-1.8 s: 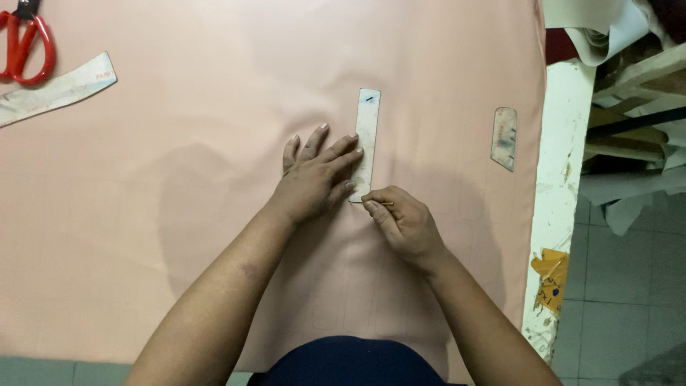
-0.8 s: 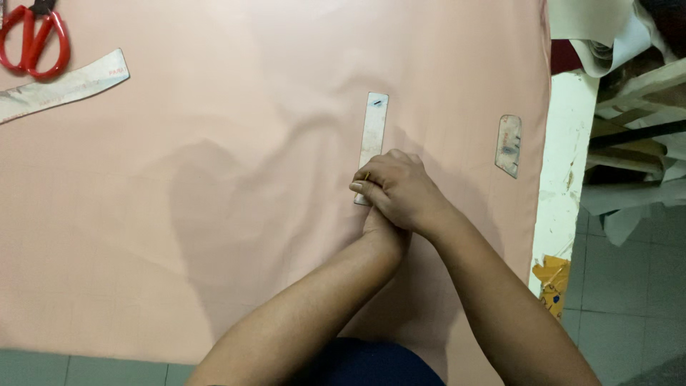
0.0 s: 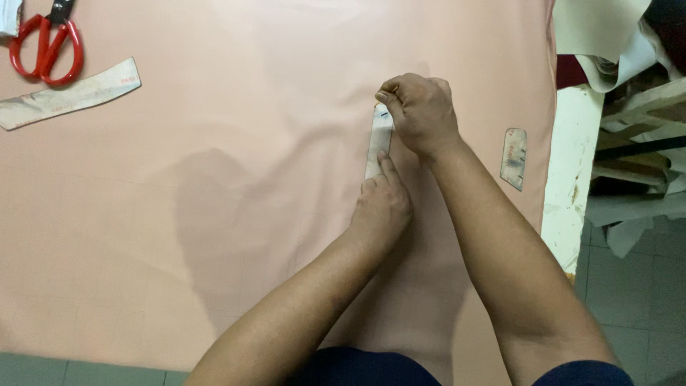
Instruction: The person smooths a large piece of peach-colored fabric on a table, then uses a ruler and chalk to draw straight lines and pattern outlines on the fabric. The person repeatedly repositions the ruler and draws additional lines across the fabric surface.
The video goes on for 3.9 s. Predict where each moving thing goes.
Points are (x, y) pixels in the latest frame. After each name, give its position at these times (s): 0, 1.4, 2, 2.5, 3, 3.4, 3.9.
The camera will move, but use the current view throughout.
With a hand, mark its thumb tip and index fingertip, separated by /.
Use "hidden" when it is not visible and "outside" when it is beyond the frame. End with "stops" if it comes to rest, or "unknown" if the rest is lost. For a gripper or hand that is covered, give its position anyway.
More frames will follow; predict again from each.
white rectangular ruler strip: (377, 157) (352, 157) stops
thin yellow marking pen: (390, 92) (388, 182) (389, 183) (388, 186) (383, 209) (359, 211) (391, 183)
left hand: (387, 193)/(382, 157) (340, 195)/(341, 152) (342, 199)/(344, 155) (342, 198)/(345, 156) (343, 198)/(344, 155) (342, 196)/(343, 155) (347, 189)/(347, 170)
right hand: (378, 93)/(384, 96) (382, 187)/(371, 178) (382, 187)/(373, 178) (378, 191)/(369, 179) (383, 182)/(368, 189) (354, 215)/(350, 209) (385, 184)/(384, 177)

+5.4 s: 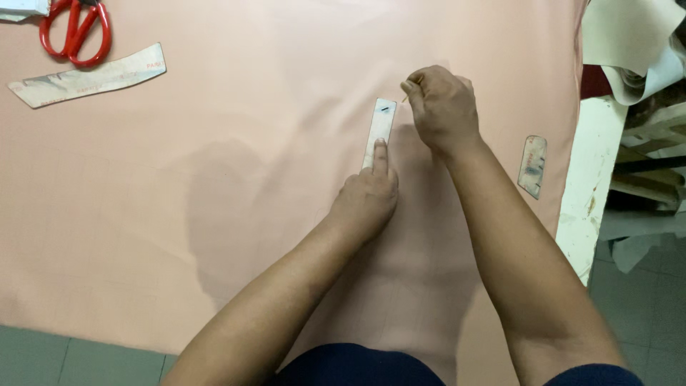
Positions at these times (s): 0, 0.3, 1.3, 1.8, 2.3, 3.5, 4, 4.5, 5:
white rectangular ruler strip: (376, 151) (376, 155) (355, 148) (356, 149) (356, 148) (356, 147) (357, 143) (352, 146) (355, 139)
thin yellow marking pen: (412, 89) (416, 160) (388, 177) (387, 178) (376, 189) (393, 172) (337, 174) (358, 88) (381, 73)
left hand: (385, 184)/(377, 181) (356, 180)/(362, 155) (341, 188)/(343, 147) (341, 188)/(345, 147) (345, 187)/(350, 156) (344, 173)/(348, 161) (381, 212)/(386, 188) (371, 165)/(358, 132) (367, 167)/(356, 138)
right hand: (406, 80)/(411, 86) (410, 167)/(400, 166) (379, 180)/(369, 170) (378, 183)/(368, 172) (365, 191)/(358, 191) (388, 172)/(382, 167) (328, 184)/(331, 183) (348, 92)/(354, 97) (373, 71)/(379, 76)

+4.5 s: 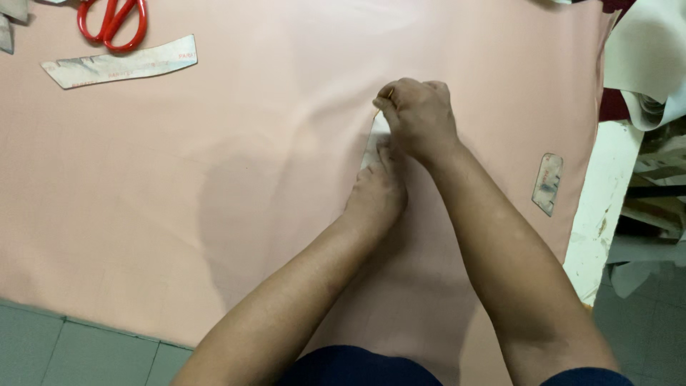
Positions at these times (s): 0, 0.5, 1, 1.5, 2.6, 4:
white rectangular ruler strip: (373, 153) (377, 146) (364, 150) (353, 144) stops
thin yellow marking pen: (387, 98) (410, 84) (395, 165) (385, 168) (386, 172) (382, 174)
left hand: (390, 173)/(380, 140) (387, 175)/(378, 146) (349, 187)/(353, 149) (335, 181)/(340, 144) (338, 182)/(342, 146) (340, 170)/(346, 146)
right hand: (377, 101)/(382, 106) (402, 82)/(408, 88) (385, 170)/(378, 165) (375, 173)/(365, 165) (376, 178)/(365, 167) (374, 175)/(373, 172)

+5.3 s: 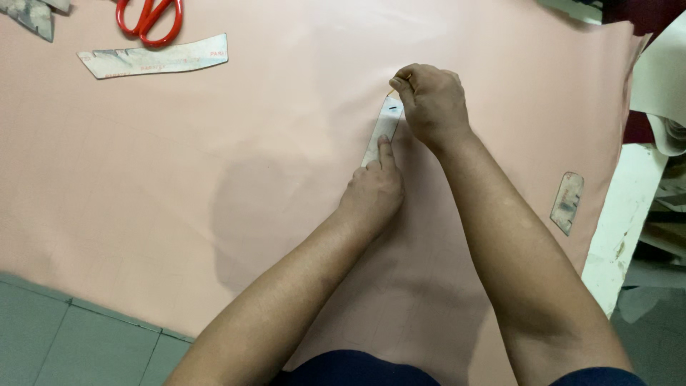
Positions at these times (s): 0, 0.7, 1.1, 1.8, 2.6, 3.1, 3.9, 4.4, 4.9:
white rectangular ruler strip: (378, 145) (383, 155) (390, 153) stops
thin yellow marking pen: (401, 83) (480, 261) (513, 339) (511, 336) hidden hidden (387, 265) (365, 270) (366, 272)
left hand: (389, 175)/(378, 140) (375, 187)/(383, 172) (353, 263)/(358, 230) (294, 311)/(287, 271) (217, 270)/(226, 240) outside outside (42, 113)/(37, 87) (95, 139)/(87, 106)
right hand: (392, 79)/(399, 82) (471, 261)/(478, 243) (495, 334)/(520, 318) (501, 330)/(523, 317) (357, 253)/(379, 226) (365, 240)/(394, 222) (361, 260)/(391, 241) (341, 267)/(374, 243) (342, 272)/(373, 245)

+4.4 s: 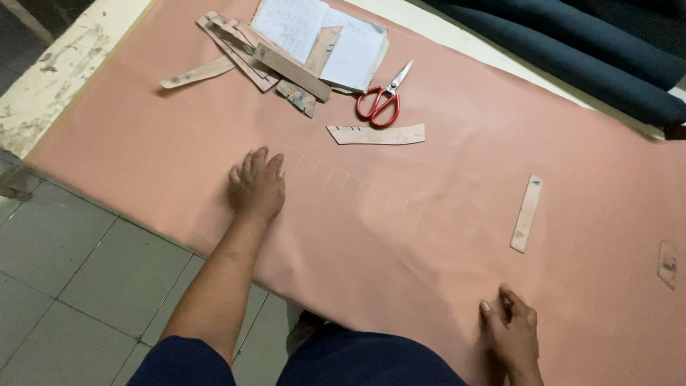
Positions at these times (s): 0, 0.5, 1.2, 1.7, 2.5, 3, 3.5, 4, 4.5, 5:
thin yellow marking pen: (504, 310) (503, 311) (504, 314) (504, 314) (502, 316) (502, 317) (501, 318) (551, 345) (632, 332) (620, 318)
left hand: (282, 172)/(281, 155) (310, 192)/(309, 170) (359, 222)/(361, 202) (384, 237)/(385, 213) (416, 262)/(421, 239) (441, 288)/(450, 262) (462, 297)/(471, 272) (455, 296)/(465, 271) (452, 297)/(460, 271) (449, 298)/(456, 273)
right hand: (484, 306)/(505, 289) (484, 310)/(504, 290) (483, 313)/(505, 292) (484, 316)/(505, 295) (482, 319)/(502, 300) (483, 320)/(502, 301) (481, 324)/(502, 302) (547, 342)/(539, 330) (627, 325)/(631, 321) (612, 312)/(622, 306)

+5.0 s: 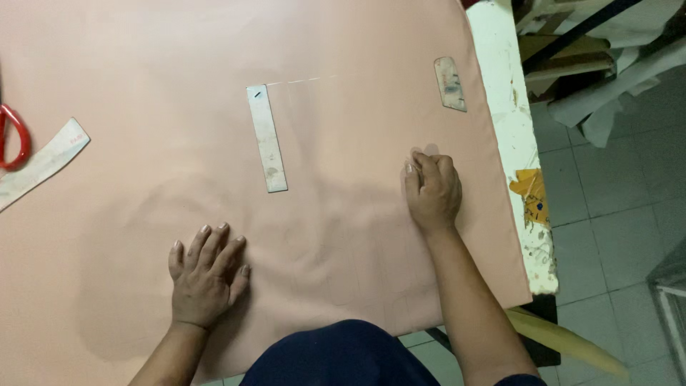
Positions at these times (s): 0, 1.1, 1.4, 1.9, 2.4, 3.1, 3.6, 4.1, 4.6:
left hand: (246, 269)/(239, 238) (245, 263)/(239, 234) (246, 258)/(239, 230) (250, 255)/(241, 228) (249, 256)/(242, 228) (243, 264)/(236, 235) stops
right hand: (409, 167)/(415, 155) (416, 165)/(417, 149) (415, 165)/(415, 149) (407, 161)/(416, 142) (407, 162)/(415, 141) (407, 172)/(415, 153) (406, 170)/(411, 151) (405, 169)/(411, 151) (363, 164)/(368, 146)

